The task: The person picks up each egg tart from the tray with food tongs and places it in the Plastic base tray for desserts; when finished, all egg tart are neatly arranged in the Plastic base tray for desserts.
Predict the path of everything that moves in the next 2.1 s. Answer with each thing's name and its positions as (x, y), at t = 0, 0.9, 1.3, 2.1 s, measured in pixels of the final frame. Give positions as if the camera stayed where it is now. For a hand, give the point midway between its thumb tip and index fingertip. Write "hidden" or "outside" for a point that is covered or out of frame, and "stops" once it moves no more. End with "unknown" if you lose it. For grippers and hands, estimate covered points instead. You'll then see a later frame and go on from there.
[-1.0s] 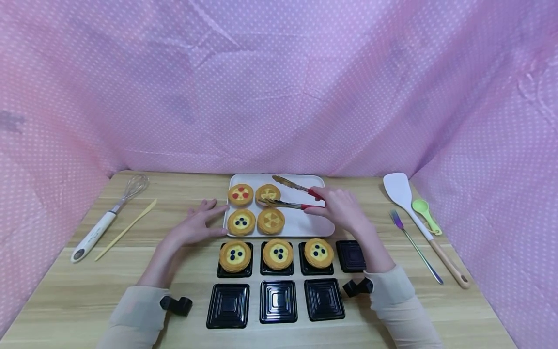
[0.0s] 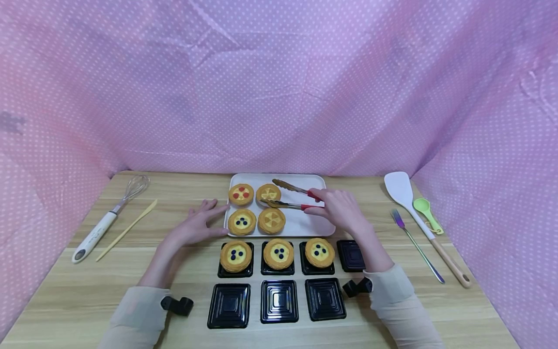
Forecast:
metal food tongs with red grips: (298, 196) (298, 198) (299, 198) (311, 194)
egg tart with mango pieces: (269, 195) (269, 194) (269, 194) (279, 190)
right hand: (305, 207) (306, 207) (305, 206) (319, 205)

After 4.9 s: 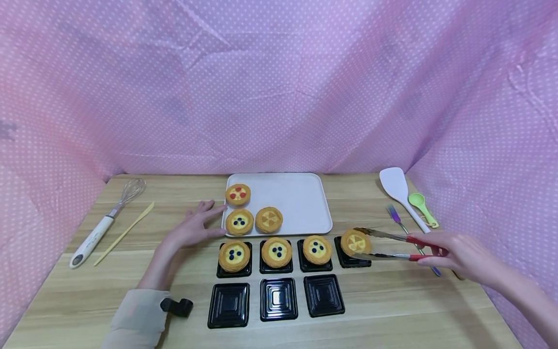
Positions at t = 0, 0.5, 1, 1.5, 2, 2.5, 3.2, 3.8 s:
metal food tongs with red grips: (400, 246) (400, 248) (400, 248) (400, 249) (406, 237) (372, 203) (315, 198) (301, 205)
right hand: (415, 253) (414, 255) (414, 255) (413, 255) (420, 244) (385, 207) (328, 204) (312, 210)

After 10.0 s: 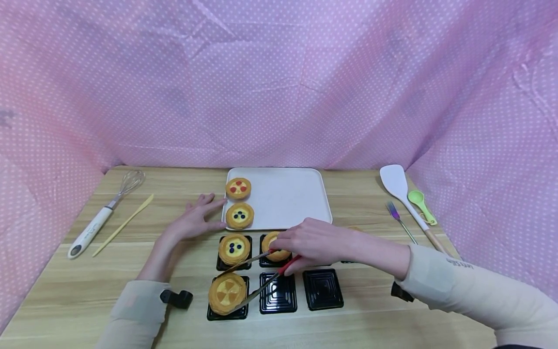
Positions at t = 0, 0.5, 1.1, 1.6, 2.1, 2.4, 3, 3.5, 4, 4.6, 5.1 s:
metal food tongs with red grips: (264, 269) (264, 268) (266, 267) (273, 245) (276, 195) (273, 194) (268, 206) stops
right hand: (275, 267) (275, 268) (278, 266) (285, 246) (288, 199) (284, 196) (280, 205) stops

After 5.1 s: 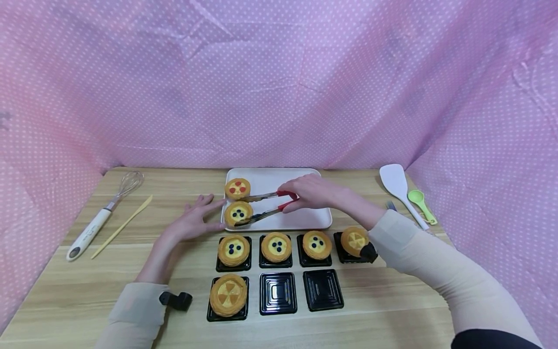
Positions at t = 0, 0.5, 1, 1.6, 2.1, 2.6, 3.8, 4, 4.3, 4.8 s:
metal food tongs with red grips: (267, 205) (279, 200) (298, 213) (312, 243) (315, 264) (317, 270) stops
egg tart with three blueberries: (239, 213) (247, 209) (261, 222) (271, 255) (275, 282) (277, 288) stops
right hand: (279, 207) (291, 203) (313, 217) (325, 246) (327, 264) (328, 270) stops

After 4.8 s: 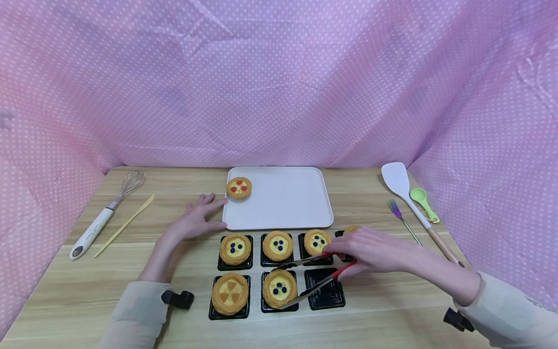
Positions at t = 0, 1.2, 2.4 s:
metal food tongs with red grips: (319, 272) (292, 197) hidden
right hand: (330, 272) (304, 202) unknown

